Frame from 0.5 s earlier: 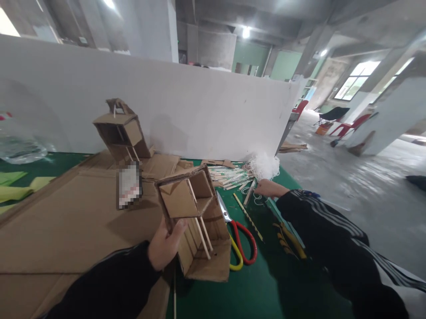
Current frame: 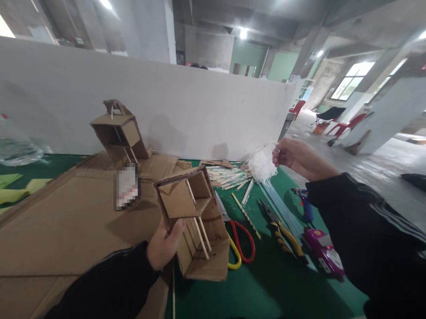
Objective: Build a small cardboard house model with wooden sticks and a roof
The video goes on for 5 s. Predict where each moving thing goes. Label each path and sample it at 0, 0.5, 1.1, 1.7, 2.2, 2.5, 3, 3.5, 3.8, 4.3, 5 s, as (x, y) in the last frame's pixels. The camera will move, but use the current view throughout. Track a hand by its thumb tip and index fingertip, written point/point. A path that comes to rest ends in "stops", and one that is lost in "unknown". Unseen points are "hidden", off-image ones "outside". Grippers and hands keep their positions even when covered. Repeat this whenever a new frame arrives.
open cardboard house model with wooden sticks: (194, 222) (195, 224) (199, 228) (194, 219) (187, 206) (186, 214) (200, 193) stops
length of white string: (269, 161) (317, 89) (250, 176) (315, 292) (241, 286) (231, 264) (234, 249) (233, 241) (234, 245) (233, 228) (229, 225)
left hand: (185, 217)/(184, 209) (185, 218)/(187, 210) (188, 213)/(181, 199) (180, 204)/(184, 201) (173, 196)/(175, 193) (176, 196)/(175, 191) (212, 228)/(227, 215) (214, 230)/(219, 237) (198, 255)/(205, 266) (218, 231)/(225, 230) (223, 226)/(218, 227)
right hand: (275, 147)/(280, 150) (334, 87)/(351, 83) (261, 153)/(270, 155) (284, 264)/(292, 294) (233, 271)/(217, 274) (226, 249)/(217, 254) (225, 232)/(221, 242) (225, 224)/(219, 236) (231, 212)/(222, 221) (233, 212)/(226, 221) (229, 223)/(222, 223)

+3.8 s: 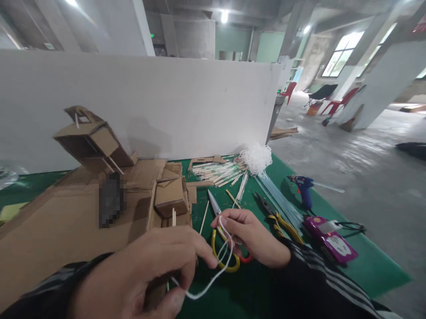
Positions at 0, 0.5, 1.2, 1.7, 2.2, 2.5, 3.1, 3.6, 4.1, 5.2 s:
length of white string: (222, 258) (220, 237) (216, 234) (218, 235) (215, 235) (215, 232) (215, 235) (213, 234) (218, 229) (217, 229)
left hand: (175, 282)/(182, 296) (203, 245)/(210, 241) (209, 235)/(204, 238) (210, 238)/(214, 236) (207, 234)/(210, 238) (206, 233)/(209, 236) (205, 236)/(205, 243) (180, 217)/(174, 225) (95, 165)/(92, 173) (89, 149)/(90, 153)
right hand: (218, 218)/(210, 227) (219, 218)/(214, 229) (214, 233)/(209, 232) (212, 235)/(210, 229) (213, 235)/(211, 228) (214, 232)/(212, 225) (211, 241)/(209, 232) (216, 225)/(215, 229) (216, 221)/(219, 224) (215, 223)/(218, 227)

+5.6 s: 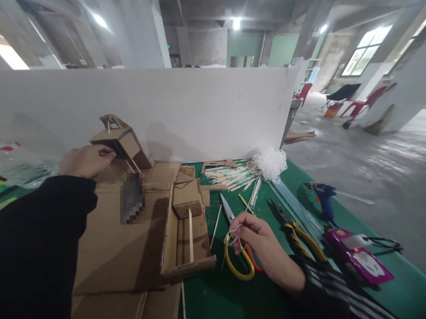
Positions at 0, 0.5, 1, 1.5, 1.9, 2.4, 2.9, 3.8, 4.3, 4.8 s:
length of white string: (234, 232) (236, 231) (238, 226) (239, 226) (240, 225) (242, 225) (245, 217) (227, 230) (228, 221) (228, 220)
left hand: (120, 154)/(112, 156) (225, 232)/(228, 205) (234, 252)/(243, 208) (235, 250)/(246, 209) (234, 249)/(245, 209) (231, 244)/(247, 210) (226, 229)/(239, 196) (224, 225)/(235, 196) (214, 217)/(225, 194) (207, 205)/(217, 190)
right hand: (231, 226)/(234, 232) (238, 221)/(237, 221) (241, 219)/(243, 217) (245, 218)/(245, 215) (246, 217)/(246, 215) (249, 216)/(249, 214) (255, 208)/(255, 205) (231, 229)/(228, 230) (236, 227)/(238, 236) (235, 223)/(236, 231)

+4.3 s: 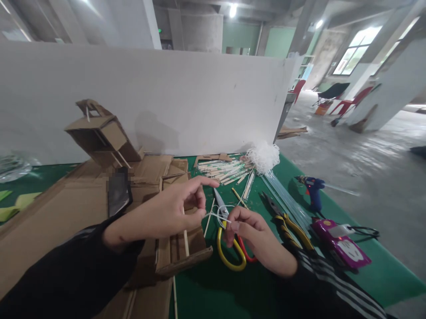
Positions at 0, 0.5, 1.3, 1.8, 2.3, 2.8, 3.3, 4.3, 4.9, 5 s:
length of white string: (220, 215) (221, 214) (226, 215) (221, 215) (222, 214) (222, 215) (221, 216) (229, 212) (237, 224) (234, 226)
left hand: (206, 211)/(218, 188) (199, 199)/(210, 184) (219, 223)/(236, 213) (197, 210)/(209, 200) (116, 144)/(110, 138) (102, 147)/(96, 146) (104, 147)/(99, 148) (214, 213)/(197, 231) (210, 226)/(224, 214) (221, 243)/(225, 240)
right hand: (229, 221)/(231, 229) (228, 217)/(229, 225) (224, 222)/(223, 230) (224, 220)/(226, 229) (231, 215)/(234, 226) (229, 215)/(232, 226) (228, 213)/(232, 224) (252, 206)/(252, 214) (246, 215)/(244, 223) (243, 217)/(241, 227)

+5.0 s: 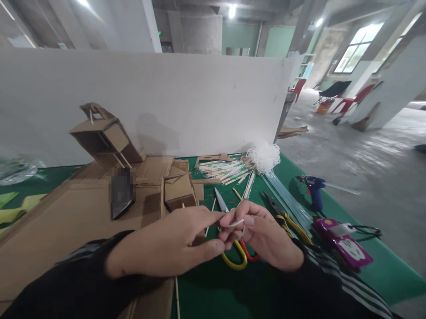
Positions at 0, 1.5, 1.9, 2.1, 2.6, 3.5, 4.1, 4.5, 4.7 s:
open cardboard house model with wooden sticks: (181, 199) (181, 199) (174, 214) (174, 215) (176, 217) stops
length of white string: (234, 225) (227, 252) (228, 249) (228, 247) (228, 246) (230, 242) stops
left hand: (222, 241)/(225, 239) outside/(191, 301) (190, 265)/(194, 262) (193, 260)/(194, 266) (195, 260)/(195, 264) (194, 260)/(208, 256) (195, 259)/(206, 264) (196, 258)/(207, 261) (196, 258)/(203, 264)
right hand: (243, 216)/(241, 225) (201, 300)/(211, 302) (204, 276)/(205, 286) (203, 270)/(203, 281) (201, 266)/(201, 275) (202, 264)/(202, 271) (199, 264)/(205, 268) (202, 264)/(204, 270) (201, 264)/(200, 267)

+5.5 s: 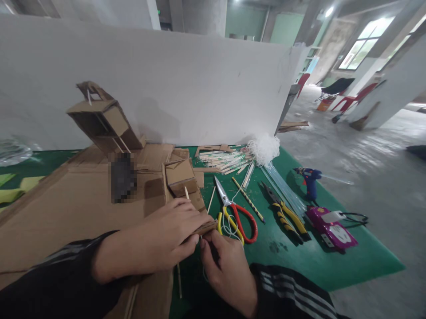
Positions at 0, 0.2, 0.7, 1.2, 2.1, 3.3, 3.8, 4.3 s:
open cardboard house model with wooden sticks: (184, 194) (184, 194) (188, 189) (192, 185) (191, 186) (191, 187) (191, 187) (194, 190)
length of white string: (230, 226) (231, 227) (229, 216) (227, 239) (224, 244) (215, 224) (227, 231) (224, 229)
left hand: (198, 235)/(210, 234) (199, 232)/(210, 233) (200, 222)/(214, 212) (198, 215)/(213, 203) (199, 216)/(215, 203) (199, 218)/(213, 199) (198, 219)/(218, 192) (219, 242)/(217, 231)
right hand: (204, 243)/(201, 249) (205, 241)/(202, 246) (207, 236)/(207, 242) (216, 225)/(220, 235) (218, 221)/(221, 232) (213, 233)/(216, 232) (220, 241)/(223, 245) (221, 247)/(221, 253)

